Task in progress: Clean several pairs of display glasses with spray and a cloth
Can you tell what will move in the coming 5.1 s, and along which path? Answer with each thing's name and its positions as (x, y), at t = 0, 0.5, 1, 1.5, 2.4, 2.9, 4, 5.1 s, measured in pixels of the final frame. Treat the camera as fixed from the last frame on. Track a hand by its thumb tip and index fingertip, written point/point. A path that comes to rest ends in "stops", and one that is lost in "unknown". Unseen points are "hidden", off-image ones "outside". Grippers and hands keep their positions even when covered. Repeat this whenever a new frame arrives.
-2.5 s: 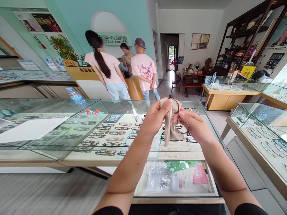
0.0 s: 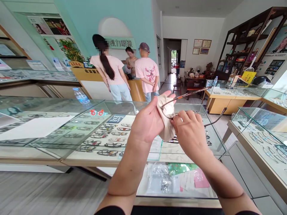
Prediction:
beige cleaning cloth: (166, 118) (166, 113) (155, 109) (153, 110) (155, 110) stops
round thin-rimmed glasses: (175, 113) (190, 114) (187, 110) (185, 106) (186, 102) (186, 102) (187, 98) (186, 98)
left hand: (157, 92)/(171, 92) (188, 127)/(184, 98) (182, 118)/(172, 99) (179, 116)/(167, 97) (180, 111)/(170, 93) (179, 110)/(164, 93) (178, 109)/(163, 92) (179, 107)/(162, 88)
right hand: (173, 119)/(174, 124) (192, 116)/(194, 134) (220, 103)/(210, 106) (193, 117)/(202, 101) (198, 111)/(204, 100) (197, 111)/(204, 100) (200, 110)/(210, 94) (199, 110)/(211, 96)

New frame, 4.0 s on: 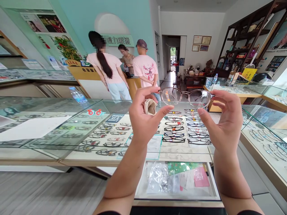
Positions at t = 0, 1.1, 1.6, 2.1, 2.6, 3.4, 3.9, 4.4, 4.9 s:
round thin-rimmed glasses: (185, 97) (185, 97) (185, 96) (183, 96) (183, 96) (183, 96) (181, 95) (180, 93) (179, 94)
left hand: (176, 108)/(160, 90) (177, 106)/(158, 86) (176, 105)/(160, 87) (177, 106)/(158, 87) (178, 110)/(154, 87) (178, 111)/(153, 88) (176, 109)/(152, 87) (171, 104)/(152, 85) (170, 103)/(153, 87)
right hand: (199, 109)/(210, 92) (198, 109)/(211, 93) (198, 110)/(213, 94) (200, 109)/(209, 95) (200, 109)/(210, 92) (198, 110)/(207, 90) (196, 110)/(203, 91) (199, 111)/(205, 91) (199, 111)/(203, 92)

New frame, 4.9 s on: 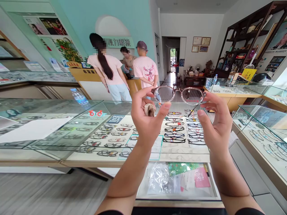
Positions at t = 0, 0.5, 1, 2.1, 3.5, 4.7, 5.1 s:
beige cleaning cloth: (150, 110) (151, 112) (150, 111) (153, 113) (156, 112) (158, 113) (153, 116)
round thin-rimmed glasses: (179, 95) (180, 97) (180, 96) (182, 97) (185, 99) (186, 103) (184, 104)
left hand: (171, 104)/(154, 88) (174, 104)/(156, 90) (173, 104)/(156, 89) (174, 105)/(157, 90) (177, 105)/(162, 90) (181, 110)/(164, 94) (180, 112)/(159, 98)
right hand: (199, 111)/(202, 93) (194, 109)/(197, 96) (197, 109)/(199, 95) (200, 109)/(204, 91) (212, 104)/(209, 96) (212, 100)/(204, 99) (207, 101)/(200, 101)

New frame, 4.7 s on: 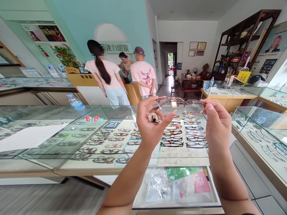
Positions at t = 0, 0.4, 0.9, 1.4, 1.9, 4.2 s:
beige cleaning cloth: (153, 118) (149, 121) (149, 122) (159, 142) (159, 142) (76, 126)
round thin-rimmed glasses: (181, 107) (179, 108) (178, 109) (184, 122) (186, 118) (152, 129)
left hand: (177, 114)/(159, 99) (176, 116)/(154, 103) (175, 115)/(152, 106) (173, 111)/(175, 113) (179, 110)/(177, 123) outside/(53, 99)
right hand: (206, 104)/(199, 103) (202, 104)/(196, 105) (207, 102)/(196, 108) (179, 124)/(174, 111) (179, 122)/(180, 117) (143, 139)/(149, 138)

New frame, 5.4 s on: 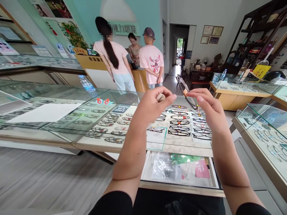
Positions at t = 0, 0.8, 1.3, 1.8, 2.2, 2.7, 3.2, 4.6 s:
beige cleaning cloth: (161, 98) (169, 101) (170, 106) (170, 110) (155, 102) (155, 102) (155, 100) (165, 111)
clear pinkish-rimmed glasses: (186, 93) (183, 90) (184, 96) (186, 99) (193, 100) (193, 101) (197, 104) (191, 103)
left hand: (179, 95)/(171, 99) (184, 95)/(179, 99) (184, 98)/(179, 100) (181, 99)/(182, 98) (186, 102)/(190, 101) (185, 101)/(191, 100) (169, 87)/(168, 86) (184, 92)/(176, 89)
right hand: (196, 95)/(185, 95) (213, 90)/(202, 122) (190, 111)/(195, 109) (201, 94)/(200, 115) (196, 95)/(198, 109) (193, 94)/(196, 107) (195, 98)/(195, 107) (196, 100)/(195, 107)

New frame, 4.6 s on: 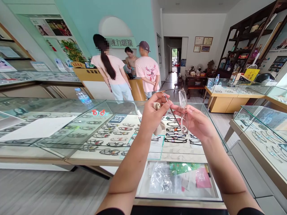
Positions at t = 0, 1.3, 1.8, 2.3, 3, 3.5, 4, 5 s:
beige cleaning cloth: (158, 119) (133, 118) (132, 117) (138, 120) (161, 130) hidden hidden hidden
clear pinkish-rimmed glasses: (183, 110) (213, 95) (213, 96) (214, 98) (189, 106) (177, 112) (182, 109) (187, 107)
small white spray bottle: (139, 115) (139, 115) (138, 114) (133, 107) (147, 111) (165, 113) (169, 116) (137, 109)
left hand: (175, 100)/(168, 97) (133, 95)/(129, 95) (141, 114)/(137, 112) (142, 105)/(139, 105) (150, 89)/(153, 113) (171, 98)/(166, 122) (175, 102)/(166, 126) (142, 110)/(139, 110)
right hand: (186, 107)/(187, 114) (213, 94)/(212, 99) (217, 96)/(214, 100) (218, 97)/(214, 101) (190, 105)/(192, 110) (178, 111)/(181, 116) (183, 106)/(184, 112) (189, 103)/(189, 109)

